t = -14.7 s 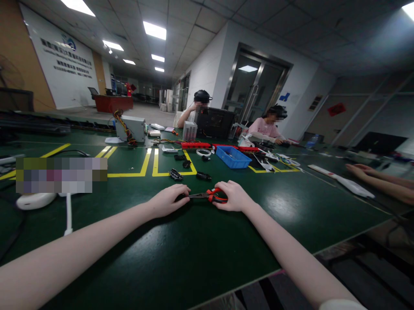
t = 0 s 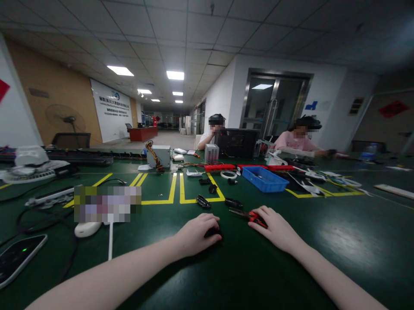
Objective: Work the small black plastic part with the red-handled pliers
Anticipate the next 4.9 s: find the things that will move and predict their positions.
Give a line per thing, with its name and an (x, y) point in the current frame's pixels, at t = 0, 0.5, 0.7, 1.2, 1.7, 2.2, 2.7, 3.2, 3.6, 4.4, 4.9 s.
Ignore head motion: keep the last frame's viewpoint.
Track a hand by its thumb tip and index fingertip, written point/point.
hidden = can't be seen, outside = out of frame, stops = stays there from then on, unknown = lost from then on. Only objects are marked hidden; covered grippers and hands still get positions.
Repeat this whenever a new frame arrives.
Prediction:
red-handled pliers: (251, 217) (245, 227) (240, 231) (239, 230) (241, 230) (239, 230) (240, 228) (237, 228) (240, 231) (240, 226) (237, 224)
left hand: (219, 240)/(219, 233) (219, 239)/(221, 231) (219, 239)/(222, 231) (219, 239)/(220, 232) (219, 238)/(220, 229) (215, 229)/(218, 227) (216, 233)/(218, 228) (218, 240)/(217, 229) stops
right hand: (250, 223)/(251, 215) (247, 235)/(244, 220) (243, 240)/(240, 225) (242, 237)/(240, 223) (242, 238)/(239, 222) (243, 238)/(239, 222) (243, 235)/(240, 219) (242, 232)/(239, 220) (243, 234)/(241, 223) (244, 231)/(242, 217) (240, 234)/(237, 218)

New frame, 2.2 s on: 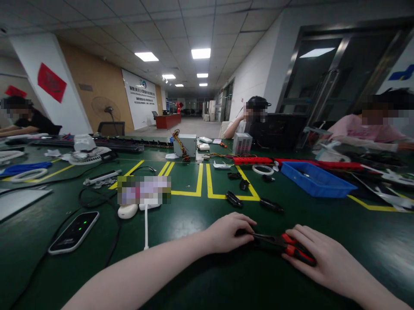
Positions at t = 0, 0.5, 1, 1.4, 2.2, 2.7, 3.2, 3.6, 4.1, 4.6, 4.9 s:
red-handled pliers: (283, 245) (285, 243) (282, 243) (286, 248) (288, 242) (284, 239) (290, 247) (288, 247) (290, 248) (288, 251) (293, 251)
left hand: (253, 240)/(257, 238) (256, 246)/(258, 239) (257, 253)/(255, 240) (257, 251)/(260, 243) (258, 251)/(260, 244) (256, 251)/(264, 244) (256, 251)/(262, 243) (257, 250)/(262, 242) (259, 252)/(260, 233) (260, 259)/(256, 246) (261, 258)/(257, 247)
right hand: (288, 255)/(284, 234) (289, 252)/(285, 231) (289, 249)/(286, 234) (291, 253)/(288, 238) (293, 250)/(290, 231) (287, 251)/(283, 231) (294, 259)/(290, 240) (293, 261)/(291, 243) (294, 259)/(294, 245) (291, 263)/(292, 247) (296, 262)/(297, 247)

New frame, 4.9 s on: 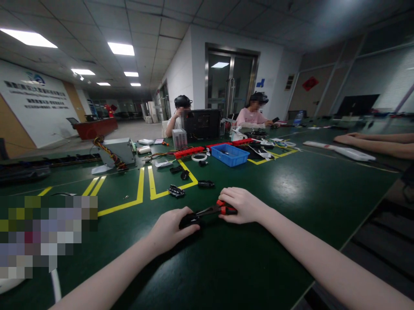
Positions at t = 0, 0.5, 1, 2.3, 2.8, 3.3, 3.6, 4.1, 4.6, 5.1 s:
small black plastic part: (189, 221) (189, 222) (189, 223) (192, 227) stops
left hand: (198, 226)/(195, 220) (198, 227)/(196, 220) (198, 229)/(197, 220) (201, 231)/(201, 225) (201, 233)/(202, 225) (200, 237)/(202, 224) stops
right hand: (221, 215)/(220, 204) (219, 218)/(218, 205) (220, 220)/(219, 208) (226, 211)/(219, 203) (224, 209)/(223, 205) (224, 212)/(221, 206) (224, 213)/(222, 207) (224, 213)/(222, 208) (224, 212)/(222, 208) (226, 208)/(221, 204)

